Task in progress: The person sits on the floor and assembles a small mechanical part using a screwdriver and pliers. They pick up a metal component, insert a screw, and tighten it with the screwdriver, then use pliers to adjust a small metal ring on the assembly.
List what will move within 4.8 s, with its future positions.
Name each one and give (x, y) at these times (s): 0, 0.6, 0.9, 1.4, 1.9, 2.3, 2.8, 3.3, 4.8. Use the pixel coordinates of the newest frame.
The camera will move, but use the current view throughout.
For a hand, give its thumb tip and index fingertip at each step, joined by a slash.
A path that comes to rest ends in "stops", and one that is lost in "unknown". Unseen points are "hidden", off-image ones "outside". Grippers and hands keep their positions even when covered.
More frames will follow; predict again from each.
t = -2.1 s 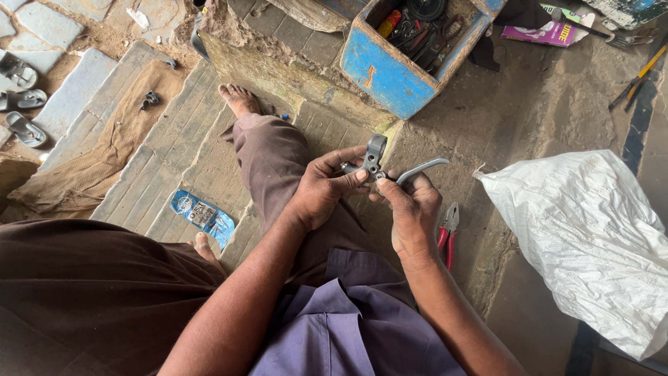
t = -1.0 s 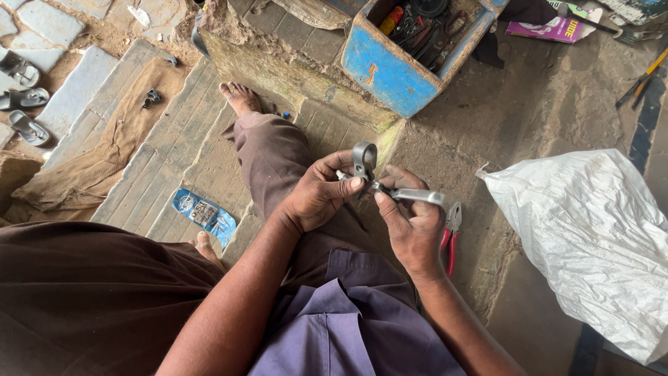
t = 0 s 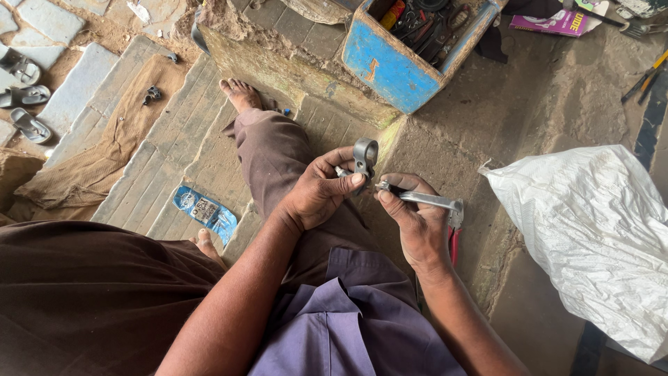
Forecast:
dark grey lever bracket with ring clamp: (363, 163) (369, 167) (369, 168) (361, 163) (359, 162) (357, 163) (353, 169) (364, 176) (343, 190)
silver brake lever: (420, 197) (420, 190) (419, 185) (408, 177) (403, 165) (398, 160) (398, 165) (406, 176) (394, 191)
left hand: (359, 176)/(369, 155) (361, 181)/(372, 157) (362, 181)/(372, 158) (356, 176)/(365, 155) (359, 177)/(366, 155) (355, 174)/(362, 156) (346, 163)/(366, 145) (366, 179)/(374, 159) (362, 193)/(360, 176)
right hand: (383, 193)/(384, 183) (380, 188)/(384, 182) (380, 187)/(381, 182) (378, 190)/(375, 177) (370, 180)/(372, 173) (367, 177)/(370, 168) (365, 183)/(369, 170) (381, 189)/(378, 183) (388, 198)/(377, 199)

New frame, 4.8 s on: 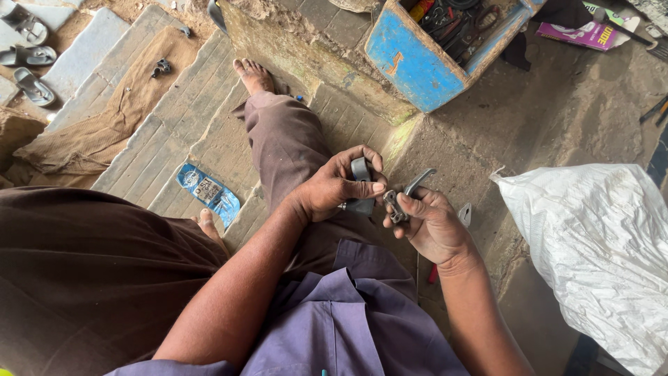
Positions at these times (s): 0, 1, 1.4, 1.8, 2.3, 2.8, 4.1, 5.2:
dark grey lever bracket with ring clamp: (360, 183) (354, 176) (353, 172) (354, 172) (353, 172) (355, 171) (350, 166) (352, 166)
silver brake lever: (411, 188) (422, 176) (418, 176) (415, 177) (415, 170) (411, 169) (413, 167) (419, 167)
left hand: (379, 188)/(379, 170) (374, 170)/(364, 158) (374, 167)/(363, 156) stops
right hand: (404, 195)/(393, 195) (402, 189)/(403, 172) (397, 190)/(399, 173) (393, 189)/(396, 172) (399, 186)/(396, 173) (393, 188)/(390, 177) (393, 184)/(393, 173) (402, 177)/(396, 175)

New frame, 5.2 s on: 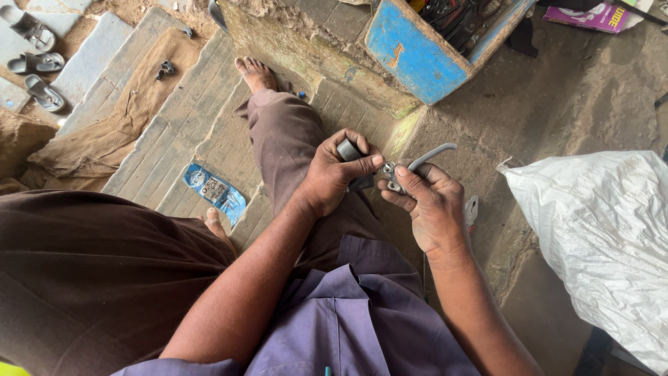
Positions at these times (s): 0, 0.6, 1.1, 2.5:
left hand: (378, 159)/(365, 150) (383, 166)/(373, 154) (384, 169)/(380, 154) (346, 125)/(363, 130)

